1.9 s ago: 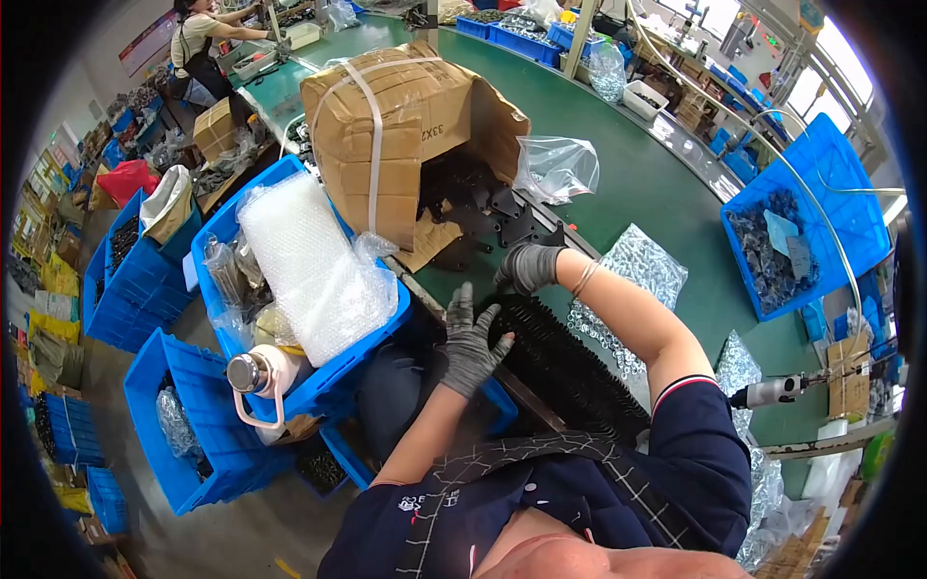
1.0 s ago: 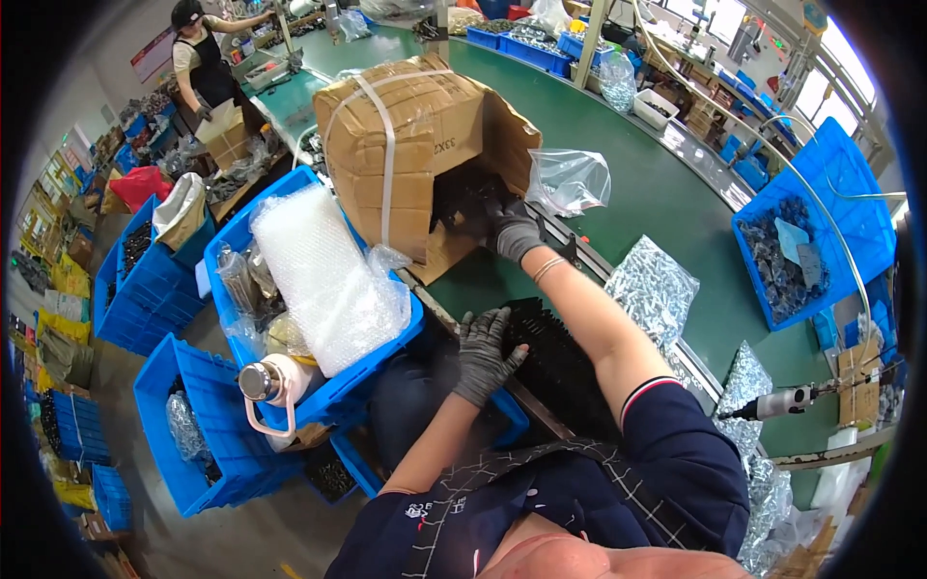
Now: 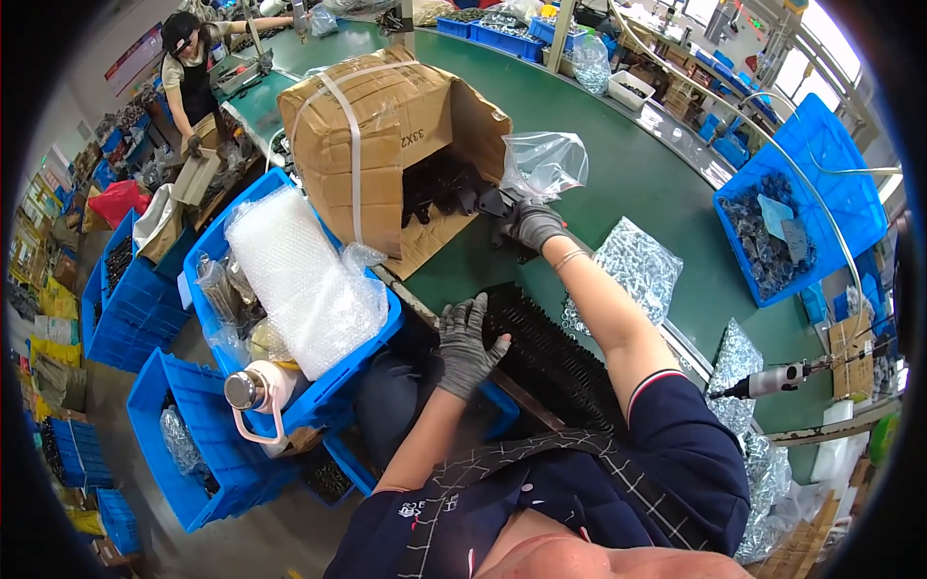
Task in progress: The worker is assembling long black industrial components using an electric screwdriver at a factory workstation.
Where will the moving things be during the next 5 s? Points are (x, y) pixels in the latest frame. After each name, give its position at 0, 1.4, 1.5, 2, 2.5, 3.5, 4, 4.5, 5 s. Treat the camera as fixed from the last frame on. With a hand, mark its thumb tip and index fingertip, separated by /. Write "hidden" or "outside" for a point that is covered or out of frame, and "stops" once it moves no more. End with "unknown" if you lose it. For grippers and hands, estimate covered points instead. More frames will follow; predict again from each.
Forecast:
black metal plate: (501, 211) (500, 290) hidden hidden hidden hidden hidden hidden hidden
small bunch of black metal plates: hidden hidden hidden hidden hidden (469, 196) (484, 226) (477, 257) (484, 270)
left hand: (506, 338)/(484, 298) (505, 333)/(480, 296) (509, 334)/(488, 295) (505, 329)/(484, 294) (502, 325)/(484, 296) (499, 321)/(473, 295) (496, 315)/(472, 292) stops
right hand: (510, 229)/(518, 207) (511, 276)/(503, 270) (528, 260)/(524, 255) (531, 222)/(542, 219) (499, 233)/(487, 210) (467, 207)/(475, 170) (485, 249)/(478, 217) (486, 277)/(473, 244) (490, 273)/(469, 243)

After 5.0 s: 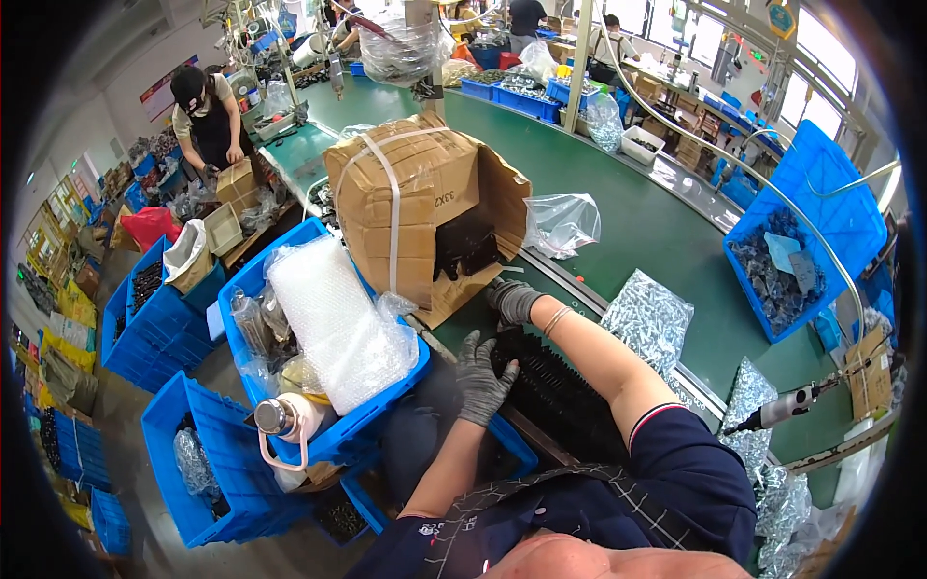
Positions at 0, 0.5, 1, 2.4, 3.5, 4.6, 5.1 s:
left hand: (513, 361)/(490, 338) (518, 367)/(493, 344) (514, 364)/(492, 336) (512, 366)/(487, 341) (505, 365)/(484, 341) (494, 350)/(476, 334) (481, 333)/(471, 324)
right hand: (507, 326)/(487, 299) (505, 323)/(493, 304) (485, 284)/(484, 270) (507, 308)/(489, 295) (515, 328)/(505, 317) (568, 347)/(563, 332) (689, 450)/(690, 440)

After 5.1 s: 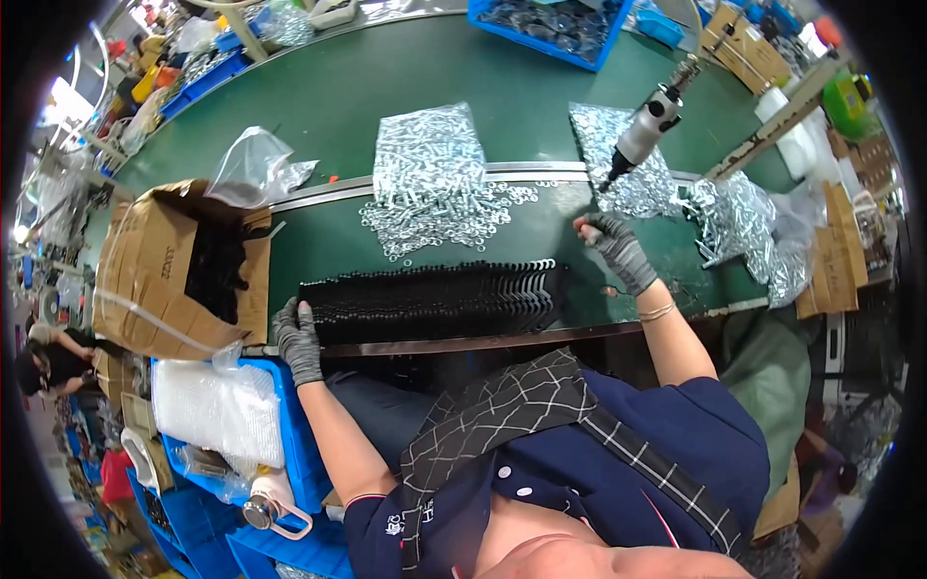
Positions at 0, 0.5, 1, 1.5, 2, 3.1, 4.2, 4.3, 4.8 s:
long row of nested black metal plates: (432, 301) (432, 303) (429, 310) (412, 321) (391, 327) (389, 352) (396, 328) (403, 321) (402, 304)
left hand: (304, 302)/(294, 300) (302, 304)/(293, 302) (302, 311)/(292, 310) (303, 307)/(293, 304) (267, 314)/(273, 318) (267, 312)/(280, 315) (275, 310)/(277, 311) (277, 296)/(278, 299) (289, 291)/(288, 300)
right hand: (577, 234)/(571, 223) (564, 271)/(552, 253) (559, 282)/(546, 256) (515, 286)/(505, 265) (492, 275)/(487, 275) (394, 248)/(389, 259) (409, 228)/(388, 244) (460, 231)/(439, 234) (495, 306)/(502, 254)

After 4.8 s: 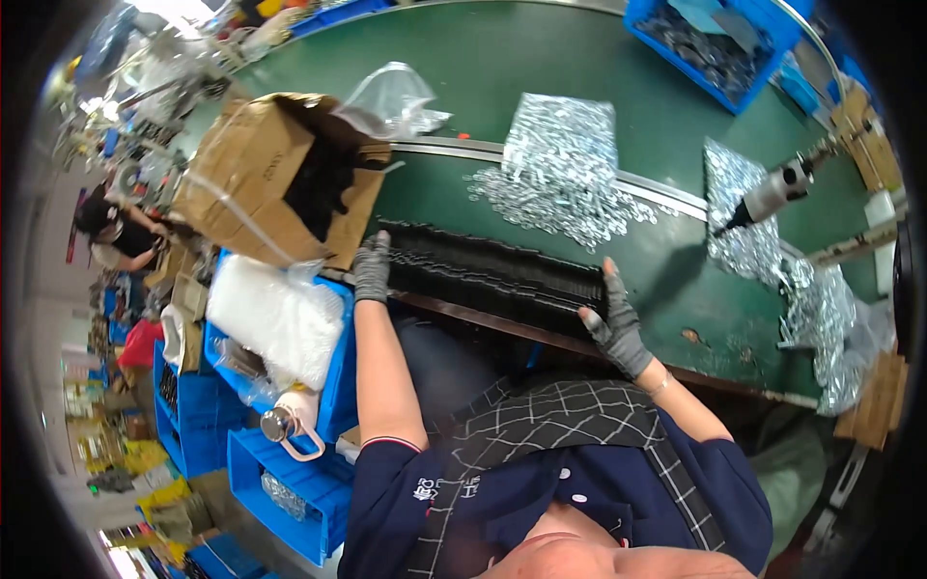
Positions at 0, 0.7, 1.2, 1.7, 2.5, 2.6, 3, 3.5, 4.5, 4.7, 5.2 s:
long row of nested black metal plates: (492, 278) (481, 267) (494, 274) (551, 287) (538, 282) (537, 282) (525, 276) (461, 254) (473, 262) (474, 268) (466, 272)
left hand: (384, 230)/(379, 239) (381, 229)/(374, 233) (405, 227)/(400, 239) (463, 239)/(457, 251) (433, 247)/(430, 244) (435, 247)/(432, 245) (446, 247)/(444, 250) (384, 226)/(382, 221) (391, 242)/(374, 221) (392, 241)/(362, 224) (434, 239)/(411, 196)
right hand: (582, 310)/(606, 263) (570, 321)/(595, 269) (574, 327)/(573, 290) (628, 330)/(627, 302) (624, 330)/(615, 308) (621, 328)/(615, 305) (607, 325)/(601, 301) (540, 305)/(533, 282) unknown

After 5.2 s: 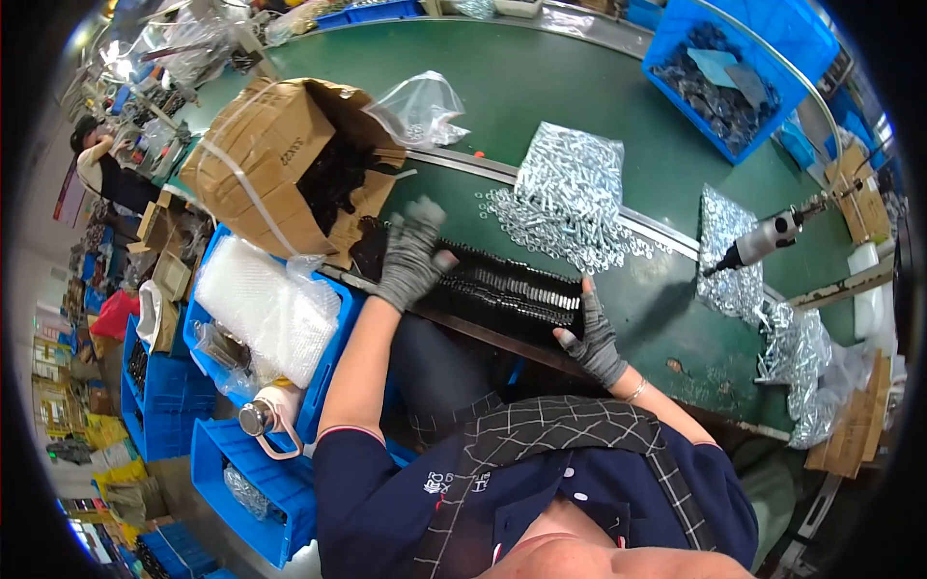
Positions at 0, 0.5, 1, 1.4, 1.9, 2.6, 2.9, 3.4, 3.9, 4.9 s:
long row of nested black metal plates: (471, 287) (469, 280) (467, 287) (474, 285) (499, 293) (513, 299) (510, 298) (517, 303) (516, 306) (506, 308)
left hand: (443, 251)/(427, 205) (464, 268)/(459, 221) (507, 297)/(513, 241) (502, 308)/(512, 253) (548, 336)/(569, 280) (518, 325)/(542, 267) (537, 336)/(562, 281) (607, 377)/(642, 337) (491, 293)/(503, 231) (419, 256)/(414, 207)
right hand: (559, 329)/(589, 278) (565, 333)/(593, 283) (572, 339)/(600, 288) (577, 335)/(602, 287) (587, 349)/(624, 298) (610, 373)/(646, 319) (612, 371)/(648, 317) unknown

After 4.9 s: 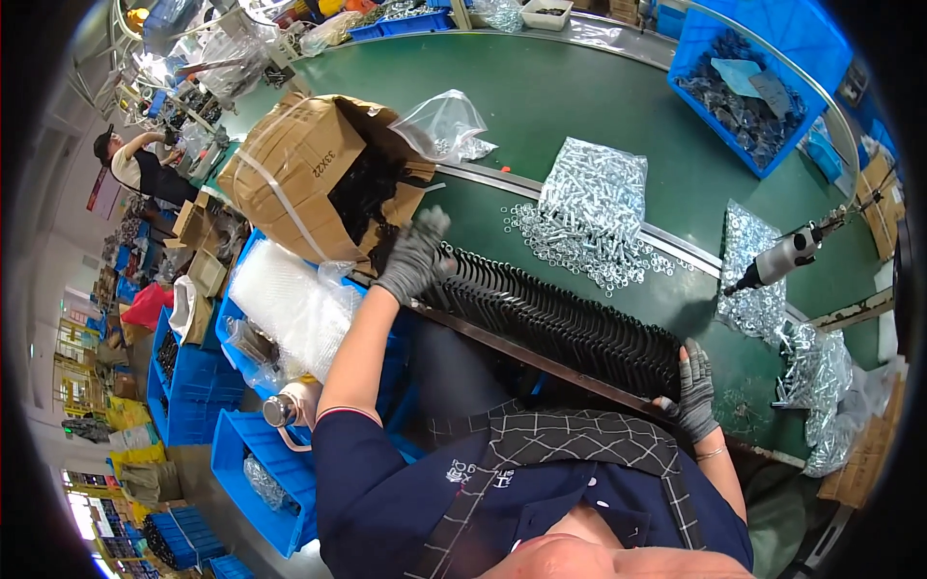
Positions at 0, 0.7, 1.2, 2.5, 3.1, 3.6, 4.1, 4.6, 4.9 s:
long row of nested black metal plates: (529, 318) (535, 315) (539, 317) (566, 324) (557, 317) (555, 317) (561, 323) (547, 316) (547, 316)
left hand: (448, 264)/(444, 217) (437, 240)/(408, 216) (516, 295)/(513, 240) (659, 407)/(692, 381) (641, 399)/(678, 371) (653, 413)/(693, 380) (664, 416)/(700, 389) stops
right hand: (653, 402)/(684, 347) (655, 405)/(687, 353) (655, 403)/(692, 348) (693, 403)/(722, 364) (676, 397)/(711, 353) (661, 393)/(710, 353) (689, 397)/(720, 354) (648, 292)/(665, 255) (655, 312)/(669, 272)

